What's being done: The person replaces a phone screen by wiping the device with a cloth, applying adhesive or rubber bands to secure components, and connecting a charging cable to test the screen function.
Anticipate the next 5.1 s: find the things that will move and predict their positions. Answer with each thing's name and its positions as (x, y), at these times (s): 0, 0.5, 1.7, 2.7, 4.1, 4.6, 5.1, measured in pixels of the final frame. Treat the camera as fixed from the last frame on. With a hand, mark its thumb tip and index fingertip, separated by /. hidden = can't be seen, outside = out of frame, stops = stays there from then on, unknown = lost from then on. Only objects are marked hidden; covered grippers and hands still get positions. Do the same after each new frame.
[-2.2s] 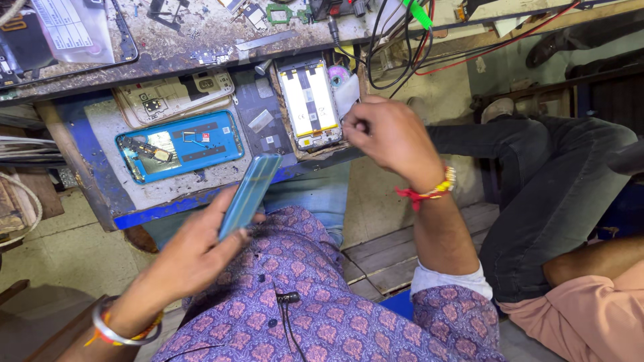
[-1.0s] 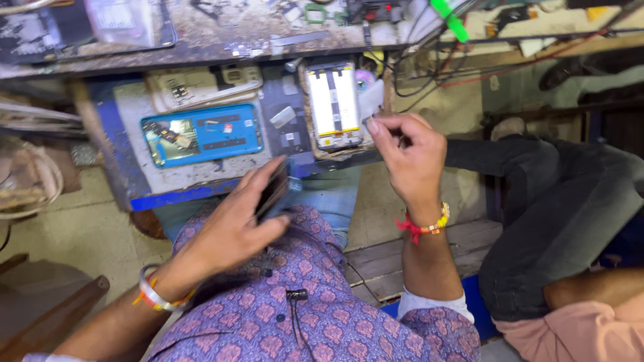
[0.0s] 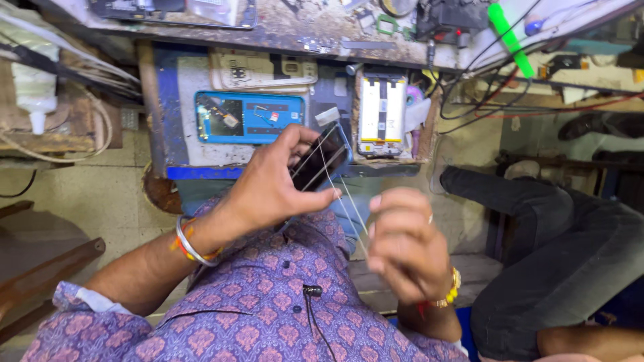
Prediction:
blue smartphone with black screen: (312, 166) (313, 232) (317, 174) (323, 200) (334, 198) (346, 179) (350, 186)
thin pale rubber band: (348, 209) (318, 254) (319, 209) (323, 204) (333, 201) (339, 184) (343, 188)
left hand: (333, 196)/(321, 135) (313, 264)/(327, 225) (321, 214)/(310, 154) (311, 244)/(337, 177) (323, 233)/(344, 167) (342, 215)/(339, 143) (342, 223)/(340, 139)
right hand: (366, 248)/(375, 238) (344, 285)/(337, 275) (334, 275)/(340, 263) (452, 220)/(392, 186) (385, 214)/(377, 209) (350, 207)/(363, 205) (369, 197)/(380, 198)

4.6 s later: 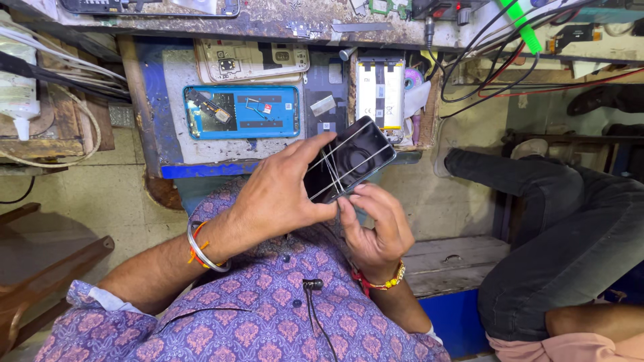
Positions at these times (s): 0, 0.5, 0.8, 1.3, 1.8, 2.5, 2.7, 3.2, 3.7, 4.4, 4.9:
blue smartphone with black screen: (340, 167) (344, 175) (349, 172) (340, 161) (329, 154) (310, 185) (324, 180) (333, 180) (312, 151) (310, 182) (297, 192)
thin pale rubber band: (333, 173) (337, 177) (342, 177) (336, 171) (322, 161) hidden hidden hidden hidden hidden hidden
thin pale rubber band: hidden hidden hidden hidden hidden (418, 117) (428, 129) (374, 152) (358, 187) (325, 181) (358, 163)
left hand: (337, 205)/(331, 130) (337, 213)/(332, 125) (341, 209)/(345, 111) (331, 200)/(337, 110) (326, 193)/(308, 132) (328, 201)/(331, 171) (337, 210)/(340, 159) (339, 213)/(360, 121) (330, 181)/(331, 124) (312, 217)/(335, 154) (295, 216)/(338, 170)
right hand: (345, 196)/(358, 194) (365, 185)/(376, 186) (375, 188)/(384, 177) (347, 189)/(356, 185) (376, 169)/(384, 164) (423, 124)/(433, 123) (432, 126)/(446, 124) (381, 162)/(399, 145) (401, 245)/(421, 234) (371, 216)/(369, 151) (436, 179)/(411, 158)

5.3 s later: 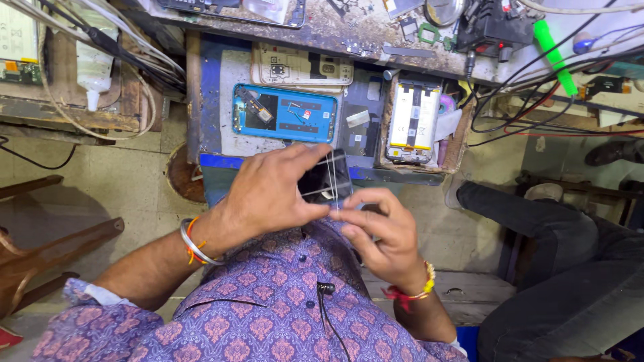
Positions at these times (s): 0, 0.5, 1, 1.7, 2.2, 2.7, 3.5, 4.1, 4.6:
blue smartphone with black screen: (314, 181) (321, 177) (323, 183) (326, 194) (329, 192) (327, 190) (318, 190) stops
opened phone frame with white battery: (414, 121) (414, 121) (414, 121) (414, 121) (417, 115) (439, 111) (421, 121) stops
thin pale rubber band: (333, 181) (338, 170) (342, 171) hidden hidden hidden hidden hidden hidden
left hand: (327, 214)/(332, 153) (338, 203)/(331, 138) (334, 206)/(334, 135) (338, 221)/(344, 165) (340, 219)/(345, 164) (340, 217)/(343, 163) (333, 218)/(334, 162) (328, 211)/(327, 157) (330, 212)/(330, 158)
right hand: (356, 231)/(338, 210) (348, 193)/(362, 188) (365, 189)/(368, 177) (441, 151)/(440, 142) (433, 139)/(427, 146) (485, 141)/(476, 128) (382, 131)/(387, 119) (386, 123)/(392, 111) (386, 122)/(393, 108)

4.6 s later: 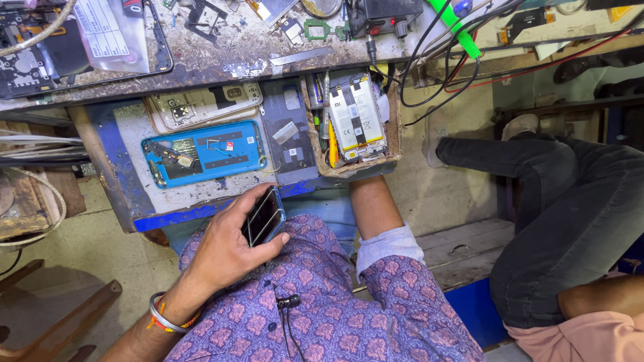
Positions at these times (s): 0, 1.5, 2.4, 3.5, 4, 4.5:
blue smartphone with black screen: (263, 219) (265, 218) (275, 221) (295, 221) (298, 225) (242, 181)
thin pale rubber band: hidden hidden hidden (355, 152) (332, 186) (309, 224)
bunch of yellow rubber bands: hidden hidden (338, 202) (342, 126) stops
left hand: (285, 239)/(269, 185) (288, 239)/(272, 185) (295, 243)/(282, 188) (309, 251)/(295, 170) (305, 252)/(306, 167) (269, 203)/(257, 147)
right hand: (337, 118)/(339, 103) (329, 133)/(332, 117) (349, 208)/(351, 202) (347, 164)/(348, 151) (317, 217)/(311, 204) (386, 308)/(381, 293)

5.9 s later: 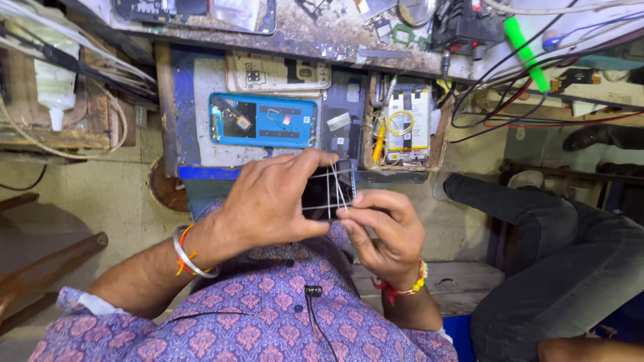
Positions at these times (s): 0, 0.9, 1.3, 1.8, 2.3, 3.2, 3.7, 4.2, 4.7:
blue smartphone with black screen: (317, 191) (325, 172) (326, 174) (326, 185) (331, 205) (175, 171) (67, 233) (82, 250) (98, 196)
thin pale rubber band: hidden hidden hidden hidden hidden (168, 178) (75, 232) (92, 251) (113, 200)
thin pale rubber band: hidden hidden hidden hidden hidden (194, 213) (121, 248) (126, 282) (141, 231)
thin pale rubber band: (337, 187) (340, 164) (341, 167) (345, 183) (350, 204) (130, 137) (11, 219) (34, 220) (58, 165)
black charging cable: hidden hidden hidden hidden hidden hidden (88, 99) (158, 144) (257, 228)
left hand: (326, 221)/(330, 158) (348, 197)/(329, 127) (334, 202)/(331, 108) (327, 213)/(350, 128) (325, 234)/(360, 149) (127, 181)/(148, 132) (40, 239)/(72, 180) (41, 277)/(117, 201) (55, 226)/(144, 137)
right hand: (341, 220)/(344, 208) (353, 189)/(375, 170) (354, 197)/(379, 175) (358, 200)/(380, 172) (373, 162)/(362, 172) (229, 195)/(222, 183) (92, 106)/(95, 81) (178, 181)/(165, 162) (261, 243)/(252, 215)

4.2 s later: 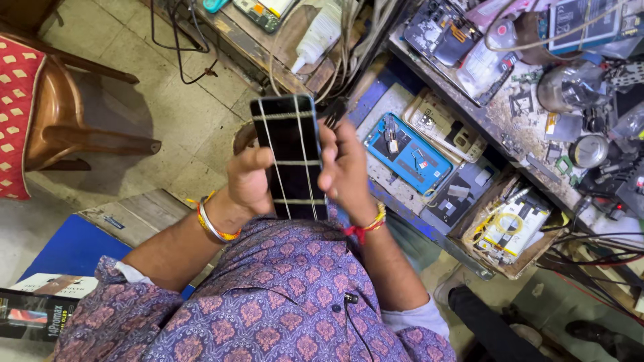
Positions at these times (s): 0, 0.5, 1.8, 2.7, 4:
blue smartphone with black screen: (290, 158) (337, 132) (363, 93) (366, 97) (268, 60)
thin pale rubber band: (295, 163) (343, 142) (366, 101) (368, 112) (275, 70)
thin pale rubber band: (299, 201) (341, 175) (382, 150) (373, 157) (280, 115)
thin pale rubber band: (284, 116) (338, 96) (355, 36) (367, 48) (263, 7)
black charging cable: (335, 113) (357, 224) (369, 182) (356, 183) (286, 150)
left hand: (266, 158)/(326, 140) (326, 137)/(378, 112) (315, 49)/(395, 59) (336, 75)/(408, 72) (236, 23)/(310, 37)
right hand: (327, 148)/(326, 127) (353, 237)/(358, 211) (372, 191)/(360, 197) (363, 192)/(353, 172) (343, 200)/(333, 195)

